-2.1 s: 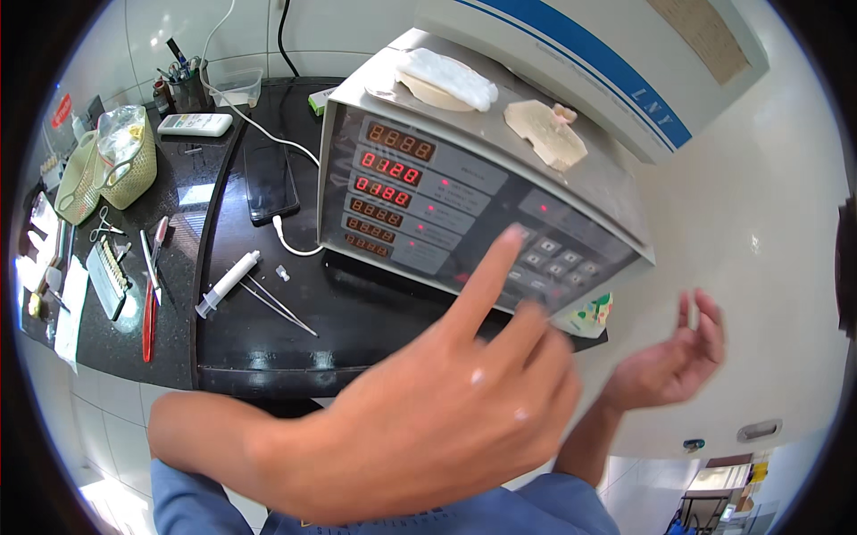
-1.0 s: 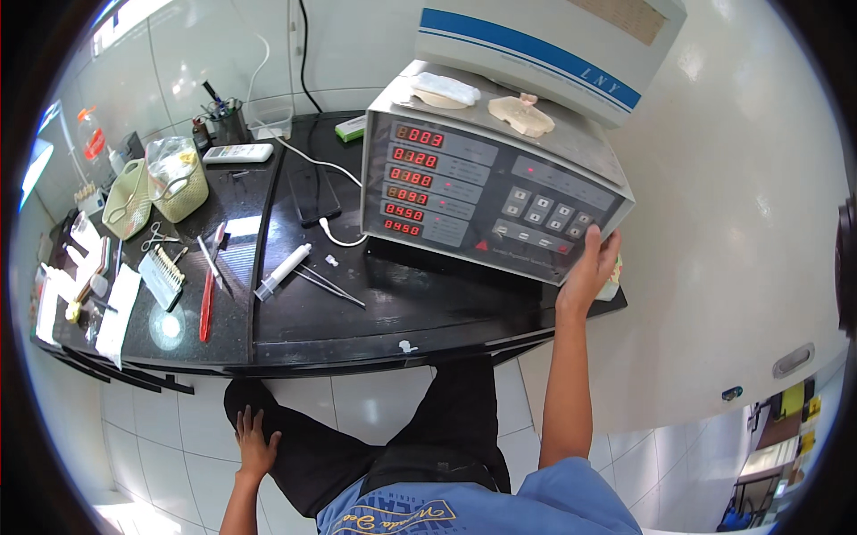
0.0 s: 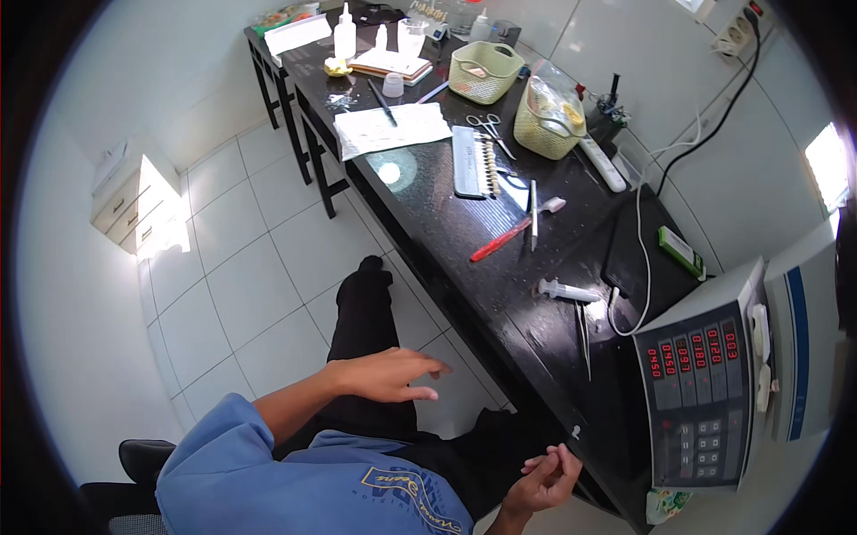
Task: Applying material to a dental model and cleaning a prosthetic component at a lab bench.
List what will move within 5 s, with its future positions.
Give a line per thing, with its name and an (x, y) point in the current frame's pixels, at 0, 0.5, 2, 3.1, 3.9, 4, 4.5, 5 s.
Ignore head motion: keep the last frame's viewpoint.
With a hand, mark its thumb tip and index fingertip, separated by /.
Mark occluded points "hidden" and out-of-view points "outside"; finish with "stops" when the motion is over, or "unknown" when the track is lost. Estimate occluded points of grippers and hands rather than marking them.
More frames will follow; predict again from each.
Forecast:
small yellow dental model: (572, 115) (572, 115) (540, 87) (368, 102) (375, 91) (378, 92) (370, 99) (384, 121)
left hand: (438, 398)/(446, 370) (404, 412)/(403, 399) (305, 352)/(307, 355) (320, 91)/(330, 93) (359, 92)/(376, 65) (361, 94)/(378, 68) (345, 92)/(365, 93) (311, 74)/(318, 64)
right hand: (565, 455)/(553, 449) (515, 328)/(520, 339) (547, 97)/(552, 93) (365, 102)/(378, 90) (369, 96)/(399, 69) (371, 94)/(399, 69) (361, 97)/(380, 85) (386, 121)/(395, 114)

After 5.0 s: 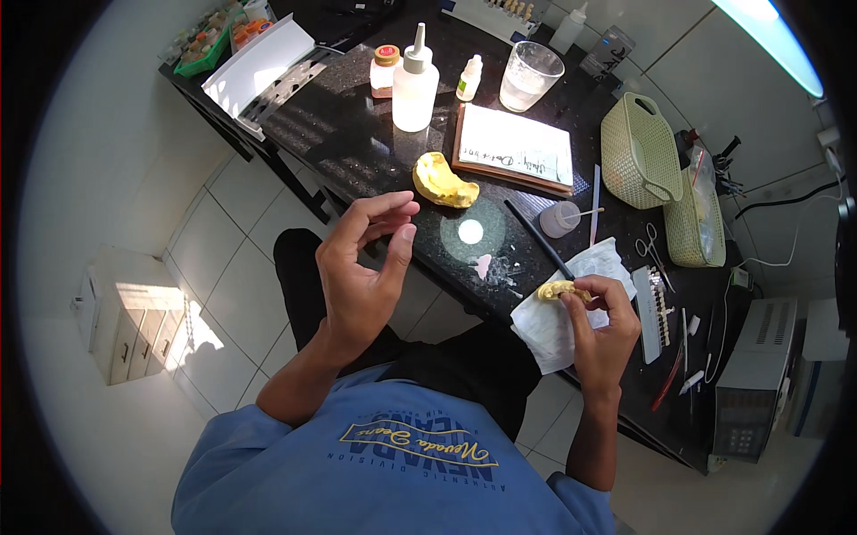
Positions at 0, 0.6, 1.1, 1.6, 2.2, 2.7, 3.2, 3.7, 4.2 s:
left hand: (407, 225)/(407, 194) (304, 187)/(303, 172) (240, 130)/(233, 118) (169, 128)/(171, 118) (188, 41)/(190, 38) (196, 43)/(200, 37) (187, 38)/(197, 29) (205, 38)/(211, 30) (199, 19)/(201, 23)
right hand: (569, 296)/(581, 286) (593, 301)/(588, 287) (311, 280)/(329, 293) (234, 176)/(244, 183) (208, 152)/(204, 153) (219, 129)/(216, 135) (228, 123)/(227, 134) (232, 126)/(231, 134) (230, 137)/(229, 149)

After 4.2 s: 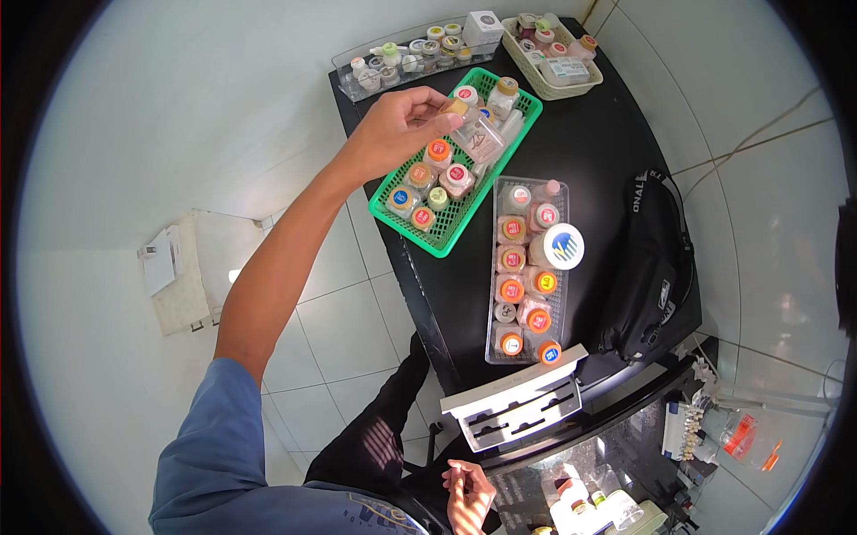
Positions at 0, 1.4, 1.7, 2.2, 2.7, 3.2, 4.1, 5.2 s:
clear powder jar with tan flip cap: (474, 132) outside outside outside outside (530, 534) outside outside
lilac mixing spatula: outside outside outside (606, 524) outside (657, 504) outside outside
left hand: (456, 124)/(452, 114) outside outside outside outside (522, 534)/(537, 532) outside outside
right hand: (460, 468)/(453, 465) outside outside (597, 528)/(607, 524) outside (659, 503)/(664, 501) outside outside

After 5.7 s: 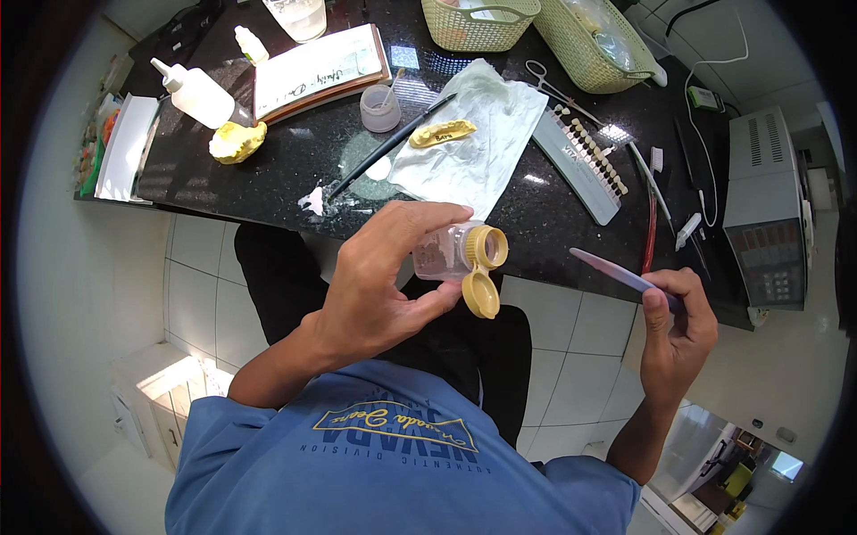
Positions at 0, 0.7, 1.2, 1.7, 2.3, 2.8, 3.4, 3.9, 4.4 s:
clear powder jar with tan flip cap: (455, 250) (377, 277) (404, 301) (426, 313) (434, 306) (446, 299) (433, 276) (421, 271) (420, 271)
lilac mixing spatula: (624, 277) (518, 305) (529, 326) (464, 313) (479, 312) (504, 304) (550, 274) (566, 260) (575, 264)
left hand: (462, 284)/(465, 213) (402, 313)/(370, 233) (422, 339)/(384, 236) (437, 360)/(409, 239) (442, 346)/(436, 232) (448, 336)/(450, 263) (441, 323)/(429, 243) (432, 314)/(412, 239) (430, 303)/(413, 223)
right hand: (649, 283)/(650, 282) (524, 311)/(525, 317) (572, 335)/(571, 320) (495, 318)/(493, 304) (499, 308)/(499, 303) (526, 302)/(524, 299) (576, 284)/(574, 280) (583, 273)/(586, 267) (595, 280)/(599, 275)

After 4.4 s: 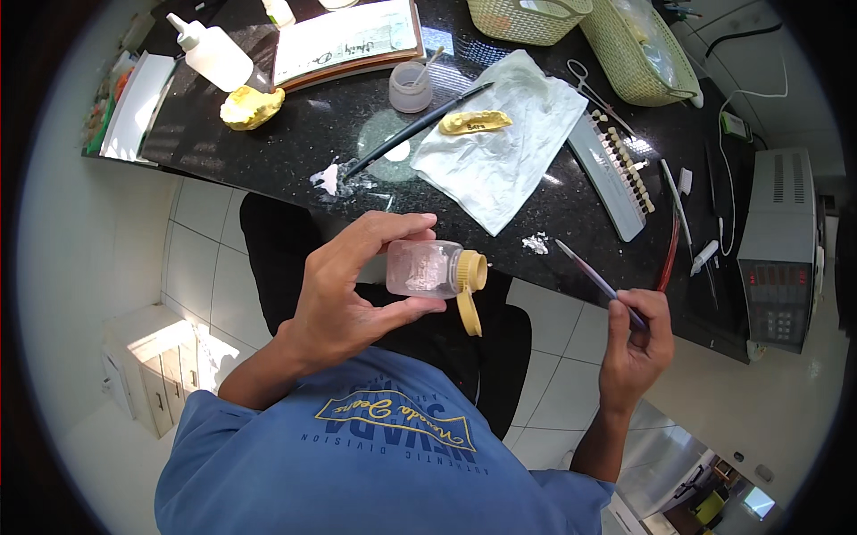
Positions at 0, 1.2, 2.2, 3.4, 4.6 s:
clear powder jar with tan flip cap: (434, 269) (469, 282) (360, 243) outside hidden
lilac mixing spatula: (599, 282) (563, 298) (603, 274) (583, 299) (520, 304)
white squeeze bottle with nozzle: (216, 56) (216, 56) (216, 56) (216, 56) (188, 49)
left hand: (440, 303)/(434, 217) (465, 323)/(476, 218) (349, 281)/(381, 197) outside (182, 52)/(178, 29)
right hand: (611, 298)/(616, 294) (586, 301)/(584, 294) (623, 293)/(629, 290) (593, 323)/(594, 313) (528, 299)/(513, 290)

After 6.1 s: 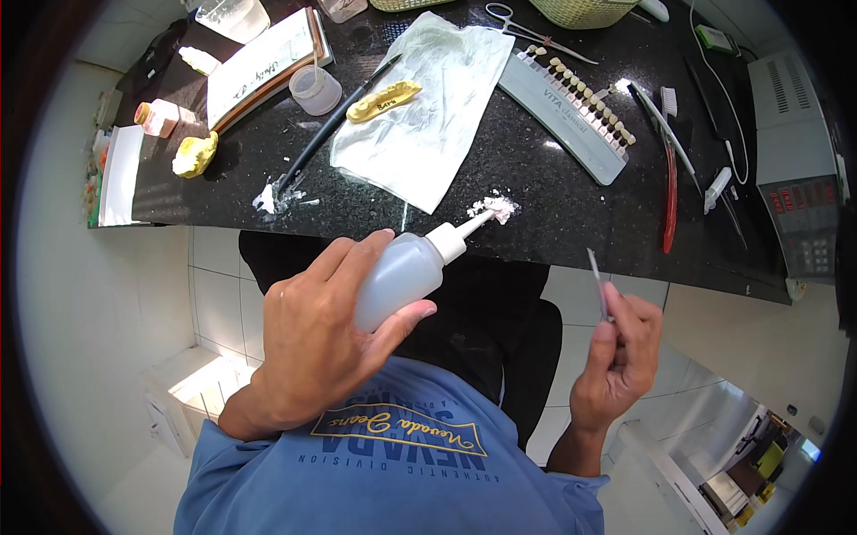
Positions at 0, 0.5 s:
lilac mixing spatula: (600, 290) (521, 248)
white squeeze bottle with nozzle: (399, 277) (372, 286)
left hand: (422, 312)/(390, 237) (398, 317)/(359, 247)
right hand: (611, 319)/(617, 286) (541, 283)/(535, 249)

